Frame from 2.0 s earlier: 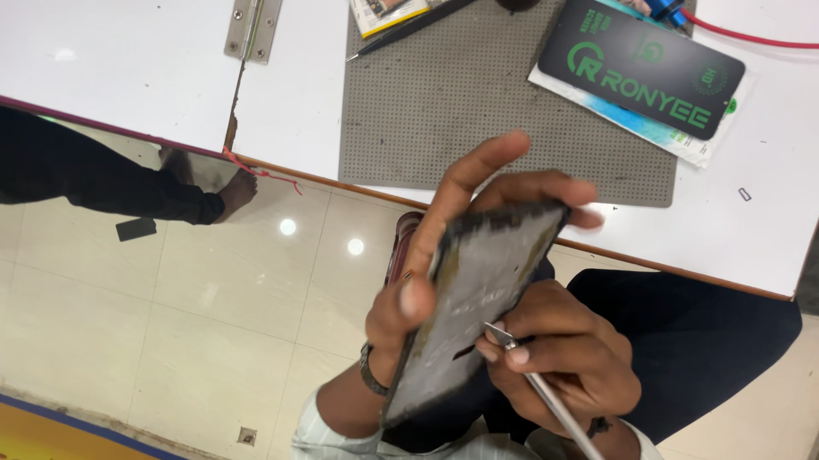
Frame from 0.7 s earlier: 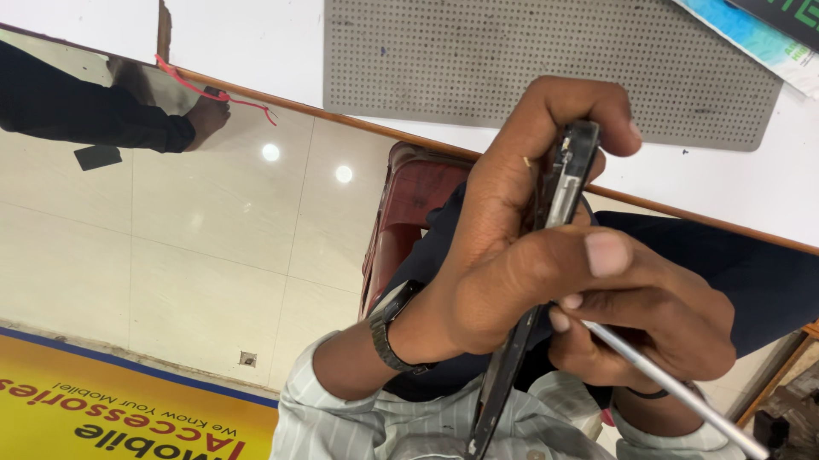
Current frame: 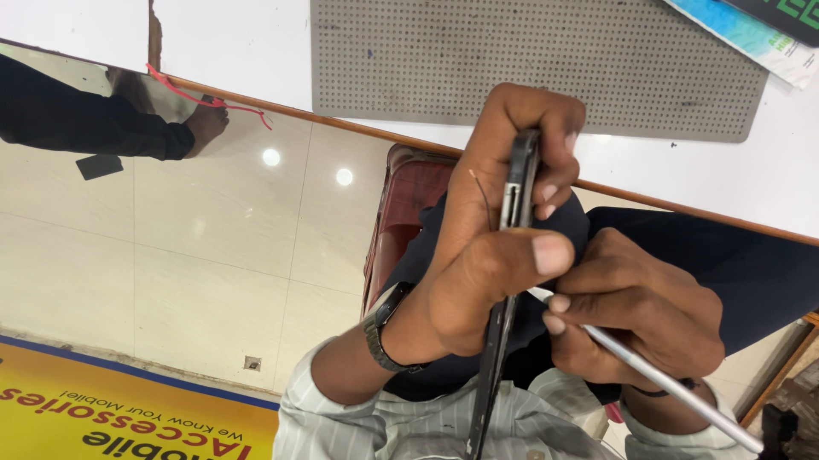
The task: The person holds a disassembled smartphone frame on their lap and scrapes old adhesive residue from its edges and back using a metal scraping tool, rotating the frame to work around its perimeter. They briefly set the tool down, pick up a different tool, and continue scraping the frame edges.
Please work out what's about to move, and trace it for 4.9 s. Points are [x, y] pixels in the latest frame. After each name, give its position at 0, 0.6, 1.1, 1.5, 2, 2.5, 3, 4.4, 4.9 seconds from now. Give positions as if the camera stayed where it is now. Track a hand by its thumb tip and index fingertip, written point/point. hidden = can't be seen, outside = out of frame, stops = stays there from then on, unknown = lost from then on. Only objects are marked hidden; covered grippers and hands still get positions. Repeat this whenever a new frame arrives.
disassembled smartphone frame: [503, 296] [505, 302] [516, 304] [512, 309] [521, 318] [513, 325] [518, 319] [512, 325] [513, 328]
silver craft knife: [644, 367] [653, 362] [667, 342] [661, 333] [654, 341] [633, 356] [630, 357] [611, 354] [603, 351]
left hand: [579, 249]/[569, 162] [563, 266]/[558, 185] [567, 279]/[571, 192] [564, 278]/[564, 194] [565, 283]/[564, 194] [571, 286]/[548, 201] [575, 290]/[553, 210] [571, 291]/[543, 215] [578, 302]/[551, 227]
right hand: [546, 301]/[571, 292] [550, 300]/[579, 292] [564, 291]/[581, 277] [560, 274]/[584, 266] [554, 278]/[584, 271] [551, 295]/[578, 284] [538, 307]/[574, 290] [538, 309]/[571, 293] [531, 311]/[567, 285]

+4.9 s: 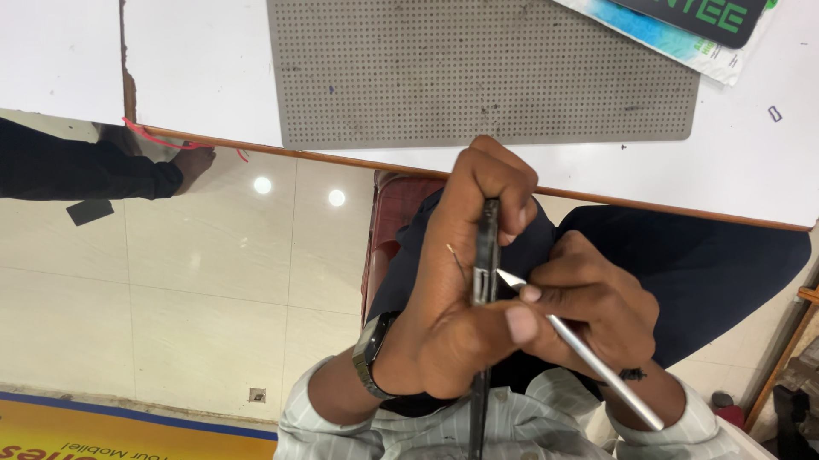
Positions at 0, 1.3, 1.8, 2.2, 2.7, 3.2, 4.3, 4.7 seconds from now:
disassembled smartphone frame: [482, 335] [473, 335] [474, 339] [470, 342] [459, 333] [468, 336] stops
silver craft knife: [581, 349] [565, 372] [578, 367] [598, 364] [540, 367] [540, 341] [552, 356] [547, 349]
left hand: [535, 305]/[512, 236] [517, 306]/[487, 235] [518, 311]/[491, 238] [507, 308]/[483, 226] [488, 285]/[465, 213] [493, 288]/[467, 210] stops
right hand: [510, 316]/[542, 288] [498, 296]/[532, 300] [509, 284]/[537, 298] [515, 279]/[532, 297] [476, 314]/[509, 287] [488, 291]/[506, 265] [491, 297]/[511, 275] [490, 292]/[511, 270]

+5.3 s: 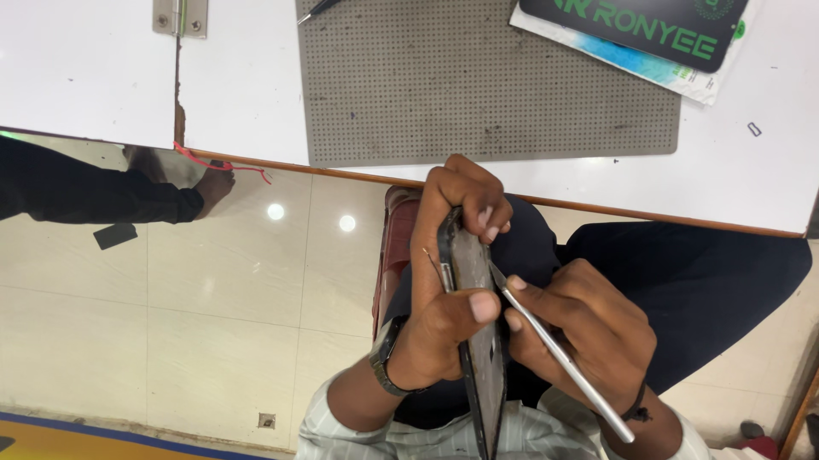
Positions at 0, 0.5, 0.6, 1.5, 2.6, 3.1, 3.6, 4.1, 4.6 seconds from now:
disassembled smartphone frame: [479, 336] [478, 337] [483, 341] [471, 329] [387, 298] [460, 302] [475, 313] [475, 320] [473, 329]
silver craft knife: [561, 356] [560, 355] [557, 337] [558, 359] [626, 346] [603, 345] [596, 345] [588, 366] [581, 378]
left hand: [503, 292]/[480, 223] [508, 296]/[485, 228] [506, 295]/[485, 229] [487, 288]/[469, 226] [319, 235]/[369, 208] [464, 251]/[454, 189] [489, 267]/[468, 198] [494, 276]/[473, 205] [493, 282]/[465, 209]
right hand: [502, 298]/[518, 274] [501, 302]/[521, 279] [504, 292]/[525, 268] [505, 315]/[519, 296] [704, 327]/[567, 302] [556, 322]/[563, 285] [524, 302]/[542, 291] [520, 317]/[541, 310] [518, 326]/[537, 320]

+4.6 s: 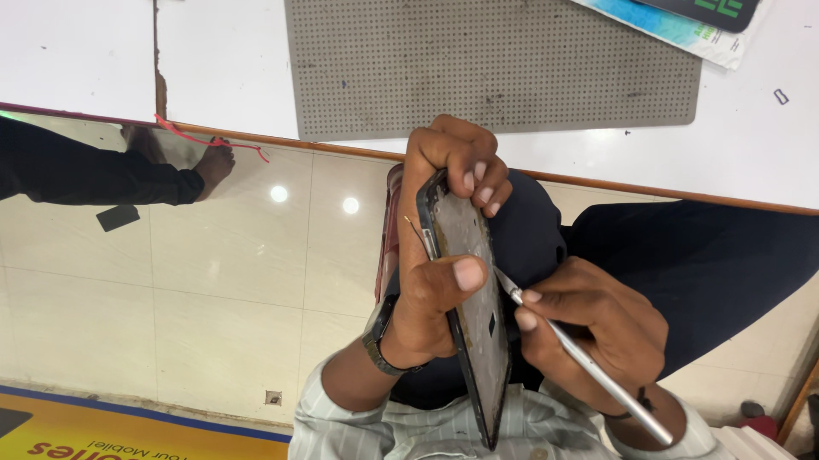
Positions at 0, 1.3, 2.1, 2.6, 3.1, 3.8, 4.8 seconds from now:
disassembled smartphone frame: [470, 309] [467, 317] [437, 282] [438, 279] [440, 279] [446, 294] [439, 288]
silver craft knife: [584, 359] [579, 336] [647, 297] [688, 279] [597, 374] [573, 390] [590, 389]
left hand: [490, 259]/[463, 182] [477, 267]/[447, 189] [401, 230]/[408, 170] [408, 231]/[411, 167] [437, 235]/[417, 172] [442, 253]/[418, 186] [428, 248]/[407, 184]
right hand: [518, 306]/[539, 300] [530, 289]/[547, 282] [612, 228]/[630, 234] [618, 205]/[650, 212] [534, 326]/[549, 317] [529, 337]/[548, 333] [539, 339]/[551, 329]

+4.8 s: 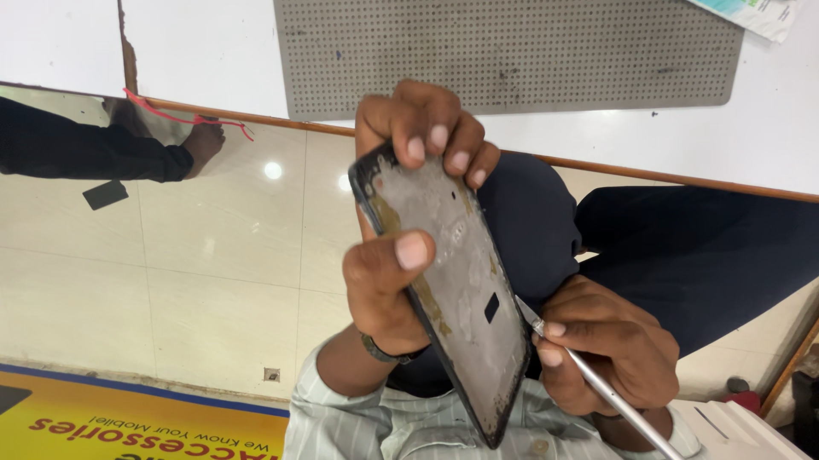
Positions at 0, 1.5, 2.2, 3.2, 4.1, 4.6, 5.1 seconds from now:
disassembled smartphone frame: [448, 289] [470, 240] [444, 213] [469, 247] [469, 255] [466, 262] [466, 253]
silver craft knife: [600, 386] [593, 376] [604, 364] [611, 355] [604, 355] [602, 348] [540, 345]
left hand: [438, 246]/[411, 170] [487, 225]/[466, 121] [476, 178]/[463, 78] [516, 236]/[492, 131] [503, 232]/[477, 138] [489, 230]/[472, 141] [424, 119]/[494, 91]
right hand: [547, 333]/[560, 322] [529, 310]/[559, 307] [547, 311]/[578, 298] [534, 301]/[565, 286] [526, 303]/[561, 295] [539, 299]/[562, 285] [510, 334]/[505, 342]

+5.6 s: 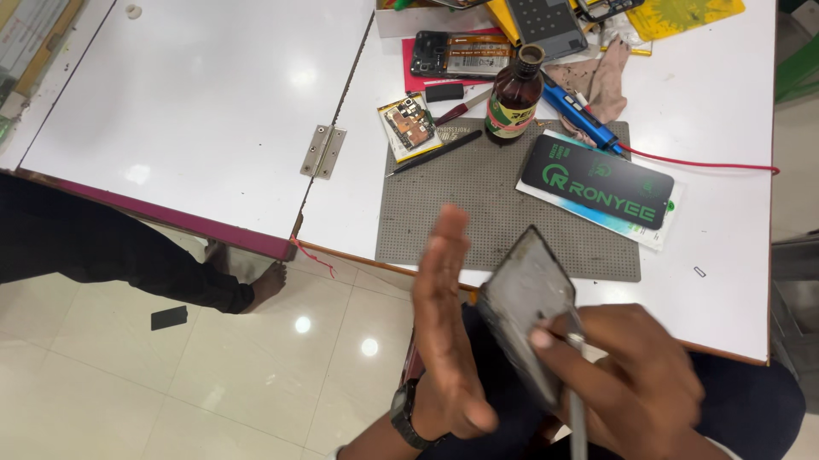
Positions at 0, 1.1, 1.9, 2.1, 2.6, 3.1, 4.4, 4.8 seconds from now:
disassembled smartphone frame: [532, 310] [518, 348] [522, 353] [519, 355] [517, 352] [514, 351] [507, 346] [504, 348]
silver craft knife: [577, 399] [565, 372] [553, 373] [554, 374] [554, 374] [557, 374] [559, 383] [556, 376]
left hand: [484, 399]/[433, 225] [433, 275]/[551, 266] [441, 288]/[559, 284] [444, 288]/[560, 286] [510, 324]/[559, 284] [523, 312]/[555, 289] [514, 313]/[543, 285] [521, 316]/[540, 283]
right hand: [537, 349]/[545, 330] [522, 349]/[538, 320] [514, 355]/[535, 331] [513, 349]/[535, 331] [514, 343]/[539, 328] [526, 330]/[550, 328] [516, 350]/[546, 338] [516, 330]/[548, 323]

